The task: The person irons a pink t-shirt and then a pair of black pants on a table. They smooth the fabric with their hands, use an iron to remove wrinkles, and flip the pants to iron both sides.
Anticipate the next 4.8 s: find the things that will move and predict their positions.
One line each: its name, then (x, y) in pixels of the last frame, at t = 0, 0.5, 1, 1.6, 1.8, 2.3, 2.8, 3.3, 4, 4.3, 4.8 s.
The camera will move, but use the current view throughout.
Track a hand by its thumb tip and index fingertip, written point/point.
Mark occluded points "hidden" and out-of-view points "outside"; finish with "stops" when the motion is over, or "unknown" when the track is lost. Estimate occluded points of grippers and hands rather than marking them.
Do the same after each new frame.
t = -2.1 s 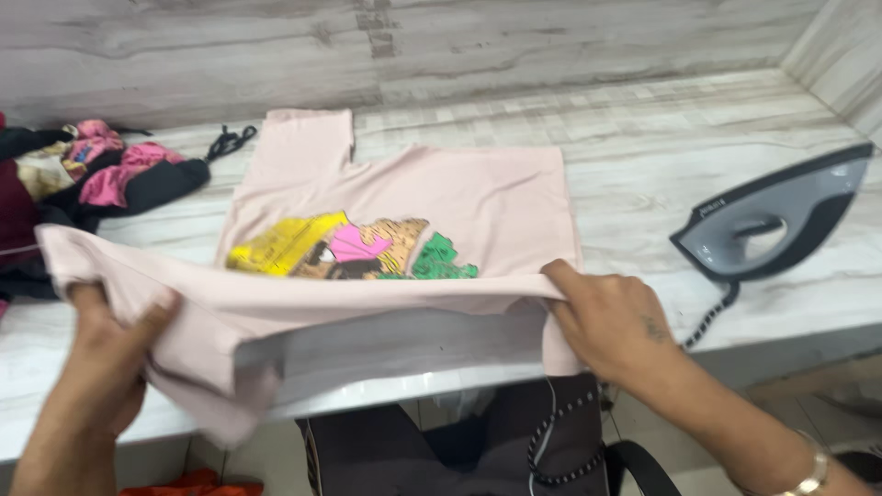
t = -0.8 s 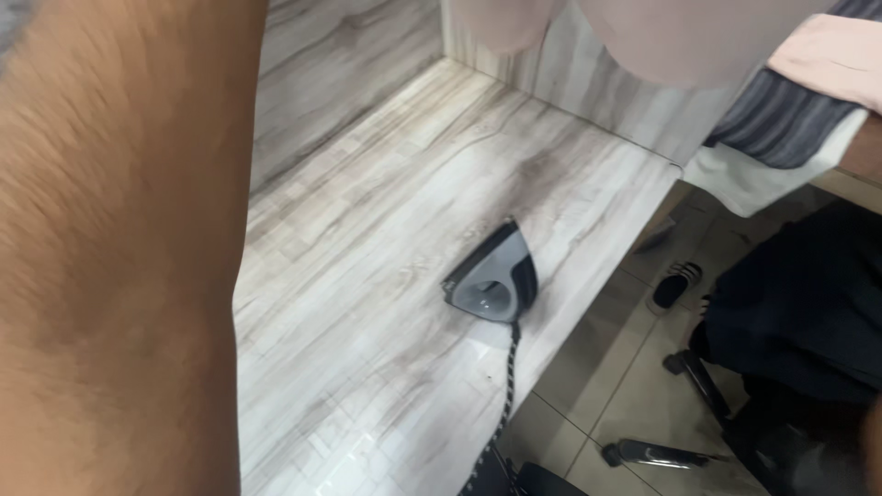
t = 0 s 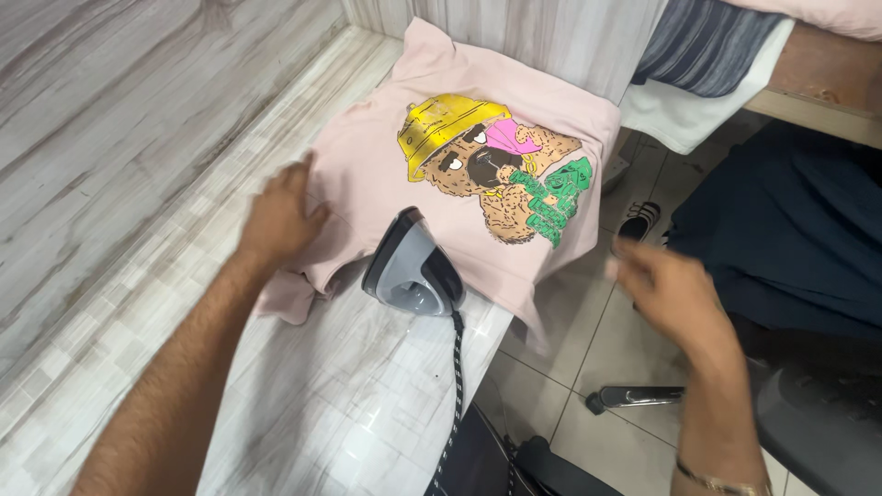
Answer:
pale pink t-shirt with cartoon print: (469, 165) (467, 153) (223, 353) stops
left hand: (330, 209)/(309, 148) (358, 212)/(347, 182) (186, 451)/(161, 424) outside outside outside unknown
right hand: (610, 272)/(621, 248) (502, 221)/(510, 187) (441, 358)/(438, 354) outside outside outside outside outside outside outside outside

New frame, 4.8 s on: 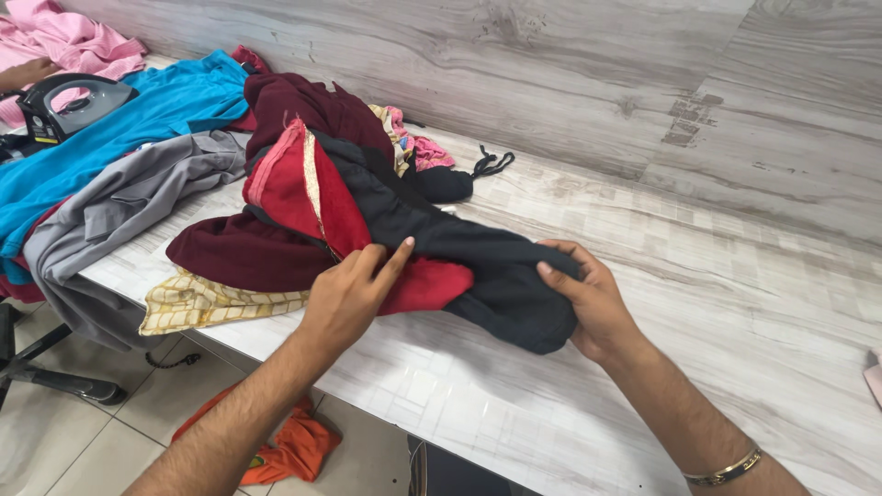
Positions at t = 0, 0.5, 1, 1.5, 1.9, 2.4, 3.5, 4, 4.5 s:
black drawstring pants: (462, 255) (420, 218) (266, 158) (326, 103) outside (555, 55) (567, 177) (585, 159) (787, 180)
red garment: (338, 220) (215, 145) (5, 135) (431, 94) stops
maroon garment with white piping: (248, 251) (248, 251) (248, 251) (248, 251) (381, 152) (334, 125) stops
left hand: (380, 275)/(413, 234) (143, 160)/(142, 145) (67, 205)/outside (340, 266)/(253, 190) (280, 221)/(249, 176) (343, 211)/(324, 159) (440, 233)/(423, 194) (420, 240)/(390, 184) (423, 188)/(389, 145)
right hand: (542, 264)/(538, 247) (525, 209)/(530, 182) (305, 216)/(309, 201) (443, 17)/(452, 16) (544, 63)/(555, 61) unknown

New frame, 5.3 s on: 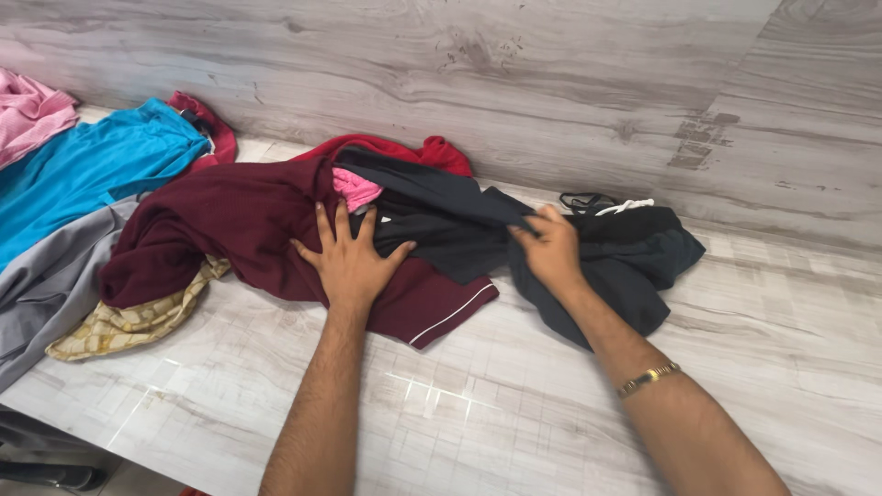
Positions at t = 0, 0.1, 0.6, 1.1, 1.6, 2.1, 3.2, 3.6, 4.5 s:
black drawstring pants: (579, 255) (606, 257) (762, 301) (801, 320) (733, 299) (721, 311) (786, 374) outside outside
maroon garment with white piping: (262, 234) (262, 234) (262, 234) (296, 175) (312, 173) (239, 239) stops
black t-shirt with white lettering: (441, 244) (441, 244) (441, 244) (441, 244) (386, 152) (347, 154) stops
left hand: (409, 247)/(371, 209) (410, 247)/(371, 207) (399, 221)/(364, 187) (363, 169)/(336, 159) (338, 165)/(315, 133) (471, 225)/(486, 191) (589, 335)/(603, 256) outside unknown
right hand: (519, 228)/(524, 220) (568, 221)/(573, 219) (829, 292)/(817, 291) (845, 280)/(833, 285) (690, 289)/(698, 276) (669, 293)/(685, 277) (849, 378)/outside outside unknown

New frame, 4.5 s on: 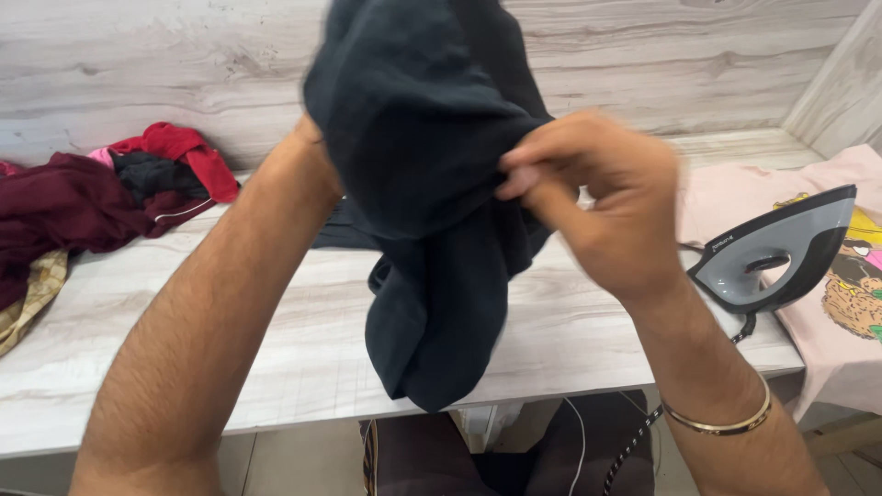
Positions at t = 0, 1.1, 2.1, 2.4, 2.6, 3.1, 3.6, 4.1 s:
black drawstring pants: (427, 179) (420, 295) (382, 309) (385, 315) (374, 306) (381, 258) (379, 285) (325, 258)
left hand: (434, 13)/(462, 11) (372, 234)/(376, 204) (317, 271)/(310, 265) (304, 255)/(302, 253) (267, 249)/(262, 236) (207, 200)/(184, 188) (427, 197)/(421, 132) (339, 127)/(354, 117)
right hand: (515, 176)/(523, 137) (462, 244)/(457, 218) (454, 313)/(452, 272) (469, 337)/(475, 300) (489, 319)/(510, 293) (541, 195)/(572, 196) (406, 166)/(421, 94) (392, 266)/(364, 195)

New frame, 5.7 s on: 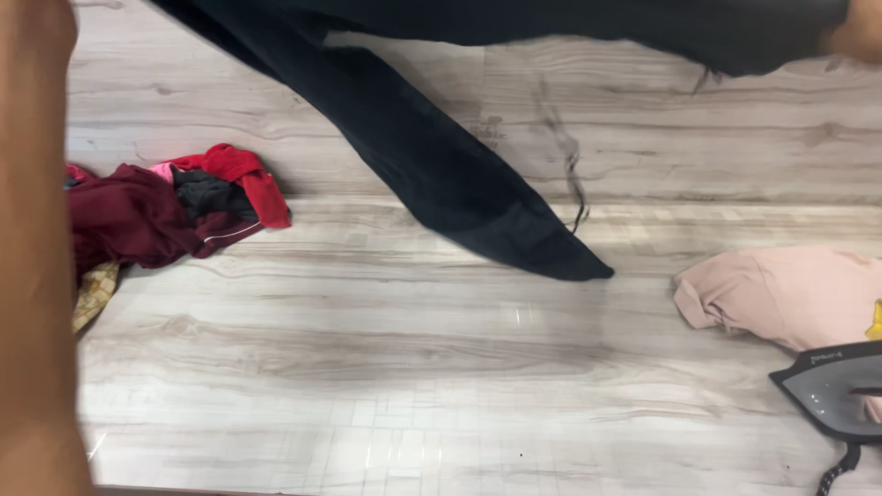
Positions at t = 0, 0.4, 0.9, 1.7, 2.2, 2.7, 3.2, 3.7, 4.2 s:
black drawstring pants: (413, 90) (393, 287) (406, 323) (408, 332) stops
grey and black iron: (834, 393) (834, 393) (834, 393) (834, 393) (834, 393) (834, 393) outside outside outside
left hand: (116, 32)/(143, 34) (122, 276)/(130, 267) (191, 327)/(185, 330) (220, 360)/(177, 326) (466, 388)/(450, 342) (480, 395)/(447, 345) (602, 422)/(596, 400) (795, 465)/(762, 400) (657, 383)/(631, 329)
right hand: (807, 104)/(809, 76) (649, 374)/(628, 367) (614, 353)/(617, 351) (618, 336)/(653, 307) (672, 396)/(708, 365) outside (878, 414)/outside (858, 405)/outside outside

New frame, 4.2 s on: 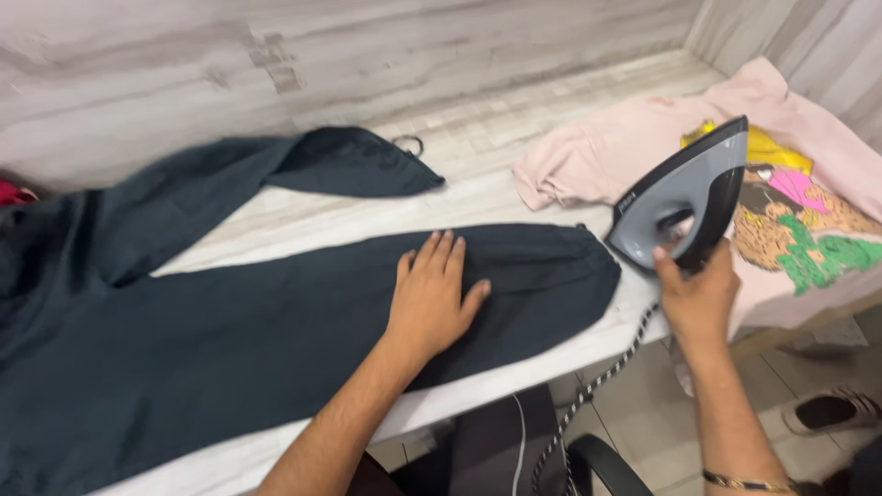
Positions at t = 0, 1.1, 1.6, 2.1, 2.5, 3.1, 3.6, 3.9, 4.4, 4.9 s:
grey and black iron: (682, 204) (448, 300) (447, 289) (448, 299) (448, 298) (539, 282) (468, 290) (389, 336) (395, 305) (309, 349)
left hand: (485, 283)/(457, 239) (406, 261)/(380, 231) unknown
right hand: (659, 246)/(689, 235) (449, 319)/(458, 256) (447, 307)/(467, 257) (448, 327)/(473, 272) (449, 318)/(468, 272) (536, 296)/(566, 258) (481, 306)/(499, 250) (410, 359)/(422, 300) (405, 321)/(428, 269) (313, 356)/(335, 306)

